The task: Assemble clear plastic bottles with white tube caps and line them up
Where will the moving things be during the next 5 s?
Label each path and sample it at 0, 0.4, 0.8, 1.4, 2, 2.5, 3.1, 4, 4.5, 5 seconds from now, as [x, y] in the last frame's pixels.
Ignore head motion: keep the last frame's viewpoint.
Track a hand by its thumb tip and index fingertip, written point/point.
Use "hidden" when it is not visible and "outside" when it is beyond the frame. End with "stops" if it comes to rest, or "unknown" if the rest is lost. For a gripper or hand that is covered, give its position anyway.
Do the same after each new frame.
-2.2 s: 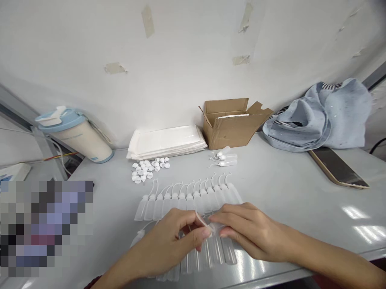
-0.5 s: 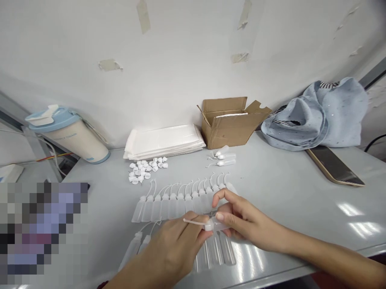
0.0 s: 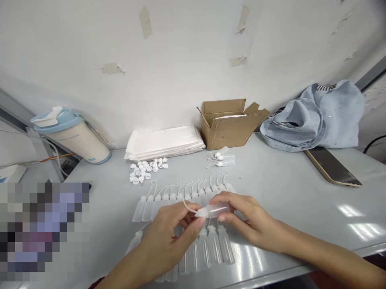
clear plastic bottle with tube: [215, 210] [216, 216] [215, 214] [231, 156] [228, 165] stops
clear plastic bottle with tube: [230, 188] [230, 188] [230, 188] [230, 188] [230, 188] [230, 188] [235, 193] [225, 198] [215, 213] [215, 212]
small white cap: hidden hidden hidden hidden [148, 176] [150, 177] [153, 168] [188, 200] [202, 215] [203, 214]
left hand: [203, 219]/[205, 223] [205, 222]/[199, 248] [202, 227]/[206, 230] [151, 172]/[152, 170] [148, 176]/[150, 172] [149, 178]/[153, 175] [154, 172]/[153, 168] [187, 203]/[190, 201] [201, 215]/[202, 225] [199, 218]/[206, 216]
right hand: [220, 215]/[210, 208] [221, 218]/[211, 216] [217, 210]/[215, 223] [234, 156]/[231, 152] [235, 159]/[231, 154] [231, 171]/[230, 179] [234, 183]/[238, 191] [224, 203]/[219, 205] [214, 213]/[204, 219] [213, 205]/[208, 220]

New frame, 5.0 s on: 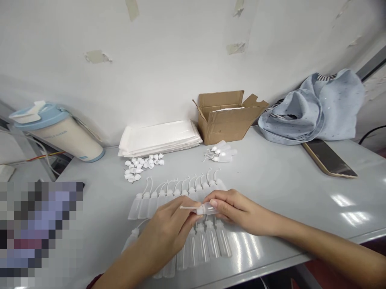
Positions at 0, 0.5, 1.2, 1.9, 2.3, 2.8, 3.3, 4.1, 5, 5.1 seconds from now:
clear plastic bottle with tube: [210, 209] [210, 207] [211, 204] [211, 209] [211, 209] [209, 213] [210, 209] [225, 162] [227, 148] [227, 150]
small white cap: [200, 210] [201, 207] [199, 205] [199, 212] [201, 213] [201, 213] [202, 213] [216, 163] [219, 151] [222, 151]
left hand: [196, 214]/[203, 212] [199, 212]/[203, 209] [199, 207]/[198, 217] [202, 214]/[192, 235] [201, 217]/[191, 233] [201, 221]/[203, 225] [203, 217]/[202, 219] [152, 177]/[152, 175] [150, 179]/[149, 182] [150, 178]/[149, 180]
right hand: [209, 200]/[205, 215] [210, 199]/[206, 213] [213, 207]/[206, 205] [213, 208]/[205, 210] [212, 204]/[207, 213] [211, 208]/[208, 218] [211, 200]/[211, 214] [230, 161]/[223, 161] [234, 147]/[225, 143] [235, 147]/[228, 141]

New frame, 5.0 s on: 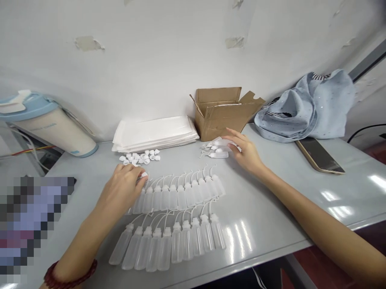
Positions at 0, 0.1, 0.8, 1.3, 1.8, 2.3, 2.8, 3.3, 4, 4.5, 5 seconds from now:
clear plastic bottle with tube: [218, 185] [218, 185] [218, 184] [220, 178] [217, 174] [206, 206] [208, 201] [207, 203] [209, 202] [205, 201] [206, 205]
small white cap: [144, 174] [144, 174] [152, 172] [156, 173] [172, 181] [193, 203] [194, 203] [198, 205] [195, 203] [195, 201] [196, 205]
left hand: [145, 174]/[144, 178] [145, 174]/[144, 176] [154, 172]/[153, 172] [158, 175]/[157, 175] [172, 183]/[171, 181] [193, 206]/[198, 203] [195, 201]/[190, 218] [193, 209]/[200, 206] [196, 205]/[201, 204] [198, 205]/[197, 204] [199, 210]/[199, 202]
right hand: [230, 144]/[221, 140] [231, 144]/[224, 138] [219, 182]/[228, 187] [220, 181]/[219, 175] [215, 177]/[209, 171] [205, 204]/[191, 209] [203, 210]/[197, 202] [202, 198]/[207, 211] [202, 203]/[199, 209] [203, 198]/[199, 209] [202, 199]/[198, 211]

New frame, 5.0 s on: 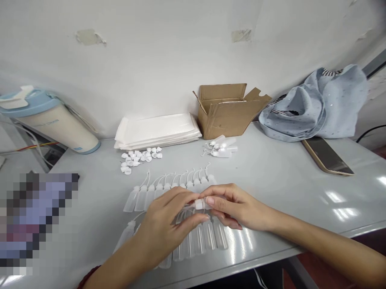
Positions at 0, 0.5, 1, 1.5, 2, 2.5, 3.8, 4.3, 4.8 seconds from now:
clear plastic bottle with tube: [209, 204] [211, 207] [212, 201] [208, 203] [209, 207] [209, 204] [229, 138] stops
small white cap: [199, 204] [202, 208] [198, 204] [200, 206] [198, 208] [200, 208] [222, 138] stops
small white cap: hidden hidden hidden hidden hidden hidden [129, 164] [133, 164] [146, 162]
left hand: [201, 209]/[201, 202] [198, 212]/[206, 208] [198, 205]/[200, 214] [196, 213]/[203, 208] [199, 209]/[193, 229] [197, 211]/[202, 210] [129, 167]/[128, 170] [135, 169]/[135, 165] [149, 167]/[146, 164]
right hand: [205, 199]/[200, 210] [205, 195]/[209, 214] [211, 202]/[205, 199] [208, 195]/[208, 207] [210, 208]/[203, 205] [206, 194]/[210, 210] [238, 138]/[237, 134] [214, 180]/[220, 184] [214, 186]/[212, 174]

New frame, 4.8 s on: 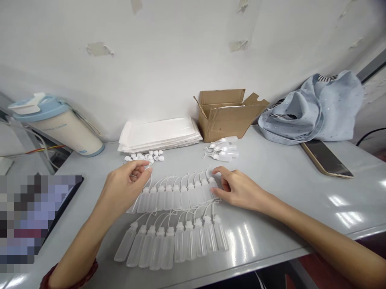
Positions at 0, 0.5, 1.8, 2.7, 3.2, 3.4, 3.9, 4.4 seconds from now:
clear plastic bottle with tube: [214, 187] [216, 185] [210, 208] [212, 212] [213, 212] [214, 213] [206, 200] [209, 196]
small white cap: [148, 165] [166, 179] [197, 199] [198, 205] [198, 206] [198, 208] [193, 201] [194, 198]
left hand: [151, 169]/[149, 166] [169, 178]/[169, 183] [196, 200]/[198, 194] [200, 204]/[198, 205] [202, 209]/[203, 207] [204, 211]/[206, 215] [197, 204]/[198, 204] [197, 199]/[198, 209]
right hand: [214, 189]/[212, 177] [217, 185]/[211, 180] [208, 203]/[196, 209] [207, 205]/[195, 214] [207, 201]/[199, 196] [207, 202]/[200, 197] [206, 203]/[206, 203] [209, 199]/[205, 198]

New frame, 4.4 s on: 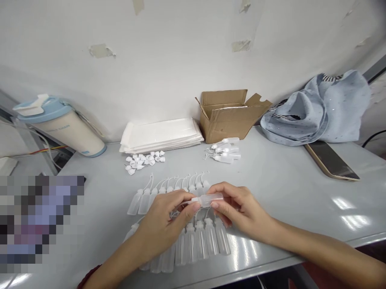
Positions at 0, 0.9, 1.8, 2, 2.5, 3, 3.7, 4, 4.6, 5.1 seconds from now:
clear plastic bottle with tube: [210, 199] [213, 209] [209, 216] [210, 209] [231, 144] [233, 148] [230, 150] stops
clear plastic bottle with tube: [207, 187] [207, 187] [207, 187] [207, 187] [207, 187] [207, 187] [208, 193] [214, 185] [205, 213] [205, 210]
small white cap: [196, 201] [199, 210] [204, 220] [202, 211] [221, 141] [224, 145] hidden hidden hidden hidden
small white cap: hidden hidden hidden hidden hidden [164, 158] [168, 168] [172, 177] [193, 203] [195, 206]
left hand: [199, 202]/[200, 211] [205, 213]/[187, 231] [205, 223]/[200, 229] [195, 210]/[201, 209] [160, 162]/[164, 162] [163, 164]/[169, 162] [172, 168]/[166, 174] [175, 176]/[168, 182] [199, 206]/[200, 205] [202, 209]/[203, 213]
right hand: [210, 201]/[206, 200] [219, 209]/[207, 204] [211, 205]/[228, 221] [212, 195]/[225, 212] [235, 148]/[231, 139] [233, 147]/[225, 141] [210, 191]/[211, 184] [213, 185]/[216, 186] [208, 206]/[200, 213] [206, 201]/[203, 204]

